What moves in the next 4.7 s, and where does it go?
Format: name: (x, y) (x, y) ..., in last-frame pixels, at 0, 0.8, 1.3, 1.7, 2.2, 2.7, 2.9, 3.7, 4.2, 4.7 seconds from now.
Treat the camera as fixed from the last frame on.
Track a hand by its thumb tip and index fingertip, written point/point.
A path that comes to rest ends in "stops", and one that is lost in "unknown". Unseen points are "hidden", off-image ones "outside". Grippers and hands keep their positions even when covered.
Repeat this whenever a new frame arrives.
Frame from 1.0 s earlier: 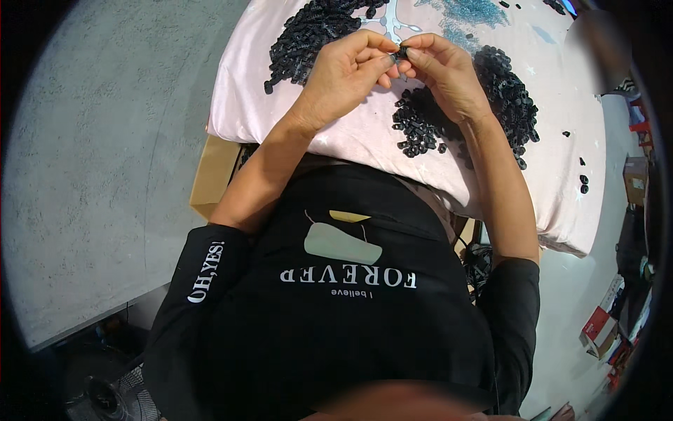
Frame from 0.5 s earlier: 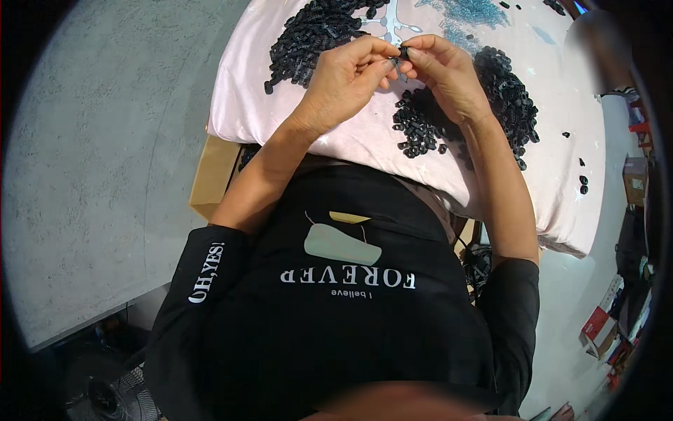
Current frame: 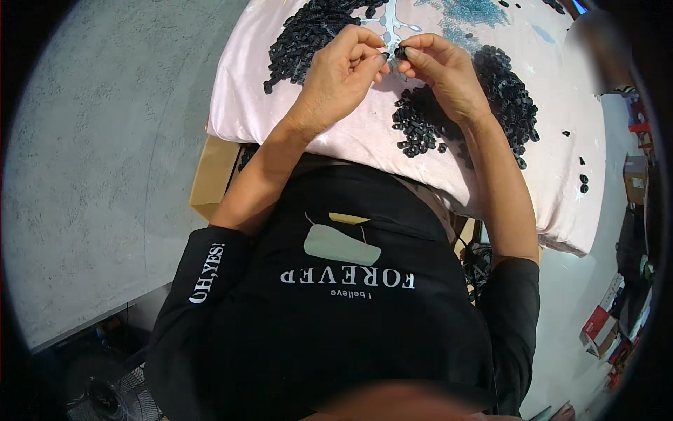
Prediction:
black plastic buckle piece: (401, 53) (397, 58) (396, 59) (394, 60) (399, 57) (398, 79) (395, 82) (367, 34) hidden hidden
black plastic buckle piece: hidden hidden hidden hidden hidden hidden hidden hidden (430, 103) (406, 75)
left hand: (382, 59)/(385, 51) (386, 60)/(386, 57) (385, 62)/(386, 62) (386, 62)/(386, 62) (395, 67)/(396, 52) (397, 95)/(404, 73) (398, 96)/(401, 76) (361, 37)/(362, 28) (430, 106)/(432, 96) (404, 83)/(401, 73)
right hand: (409, 51)/(401, 46) (405, 57)/(397, 53) (401, 57)/(395, 57) (400, 58)/(395, 57) (406, 60)/(398, 55) (401, 74)/(389, 56) (399, 80)/(386, 63) (454, 31)/(448, 25) (451, 31)/(445, 26) (424, 45)/(414, 44)

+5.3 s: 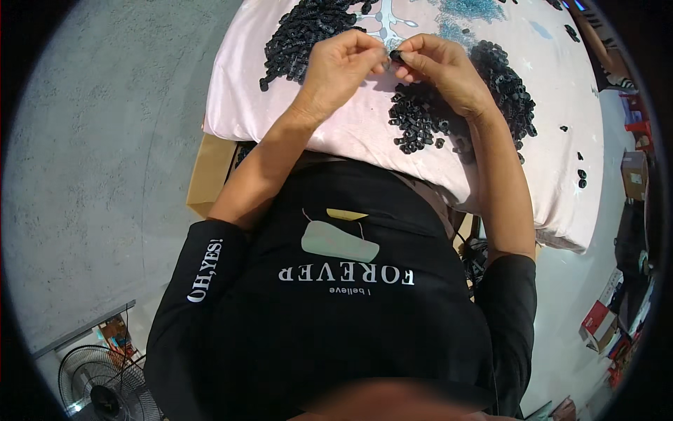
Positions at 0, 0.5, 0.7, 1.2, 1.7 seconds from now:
black plastic buckle piece: (396, 56) (407, 45) stops
left hand: (379, 54)/(383, 51) (334, 70)/(336, 67) (350, 76)/(350, 71) (352, 78)/(352, 76) (362, 77)/(360, 74)
right hand: (403, 55)/(396, 54) (411, 49)/(402, 41) stops

